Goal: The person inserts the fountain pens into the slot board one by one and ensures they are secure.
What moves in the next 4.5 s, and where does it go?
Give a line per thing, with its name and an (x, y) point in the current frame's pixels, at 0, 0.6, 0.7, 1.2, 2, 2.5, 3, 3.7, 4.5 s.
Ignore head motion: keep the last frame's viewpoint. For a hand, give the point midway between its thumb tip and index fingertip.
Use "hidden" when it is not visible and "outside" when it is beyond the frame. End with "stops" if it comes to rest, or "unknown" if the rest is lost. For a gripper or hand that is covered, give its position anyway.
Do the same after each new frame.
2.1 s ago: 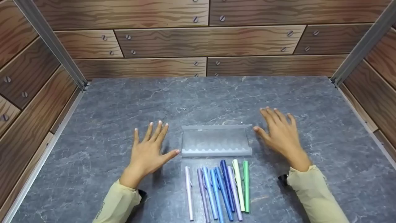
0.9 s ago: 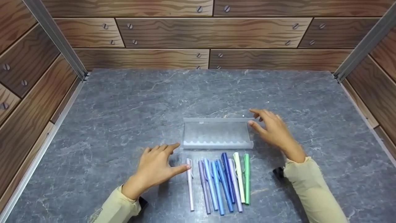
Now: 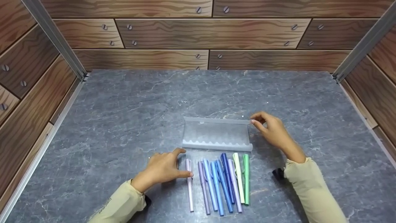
pale lilac fountain pen: (190, 185) (190, 185) (190, 185) (189, 185) (188, 185) (186, 184) (187, 176) (188, 165) (188, 144)
left hand: (195, 164) (195, 167) (195, 168) (197, 169) (197, 171) (197, 169) (199, 163) (197, 151) (195, 132)

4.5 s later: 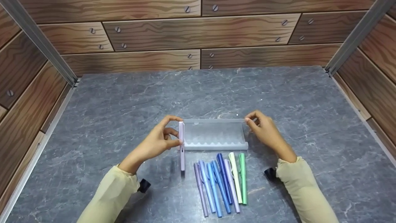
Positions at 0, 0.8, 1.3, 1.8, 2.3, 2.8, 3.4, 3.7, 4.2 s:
pale lilac fountain pen: (182, 146) (181, 129) (181, 124) stops
left hand: (189, 134) (188, 120) (187, 116) (187, 117) (188, 120) (189, 121) (189, 119) (189, 118) (186, 124)

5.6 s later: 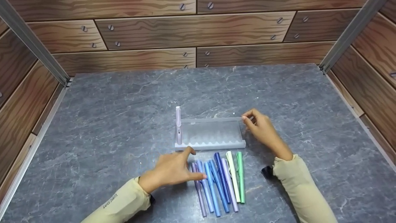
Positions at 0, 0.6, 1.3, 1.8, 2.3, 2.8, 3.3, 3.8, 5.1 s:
purple fountain pen: (199, 189) (199, 189) (199, 189) (195, 190) (192, 190) (191, 182) (188, 165) (188, 150) (185, 129)
left hand: (207, 166) (205, 174) (204, 175) (203, 175) (201, 175) (200, 168) (197, 153) (195, 140) (193, 125)

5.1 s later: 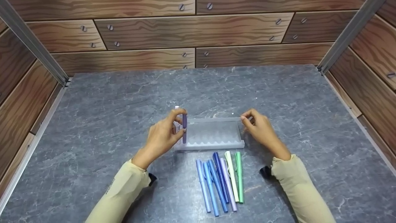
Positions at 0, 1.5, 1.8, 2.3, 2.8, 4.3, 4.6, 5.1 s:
left hand: (192, 124) (191, 123) (191, 122) (195, 133) (205, 148) (209, 172) (209, 172) (207, 170)

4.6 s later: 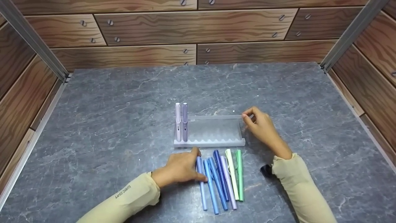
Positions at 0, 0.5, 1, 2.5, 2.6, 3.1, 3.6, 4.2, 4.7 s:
light blue fountain pen: (202, 184) (197, 182) (197, 177) (189, 129) (189, 128) (189, 124) stops
left hand: (209, 169) (207, 168) (206, 162) (195, 122) (195, 122) (195, 118) (197, 119) stops

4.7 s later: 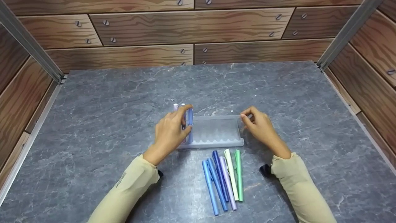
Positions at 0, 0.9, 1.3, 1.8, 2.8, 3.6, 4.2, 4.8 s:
sky blue fountain pen: (210, 188) (210, 188) (210, 188) (210, 188) (210, 188) (203, 186) (201, 186) (198, 171)
left hand: (197, 119) (199, 129) (206, 142) (215, 165) (213, 170) (212, 172) (211, 172) (209, 156)

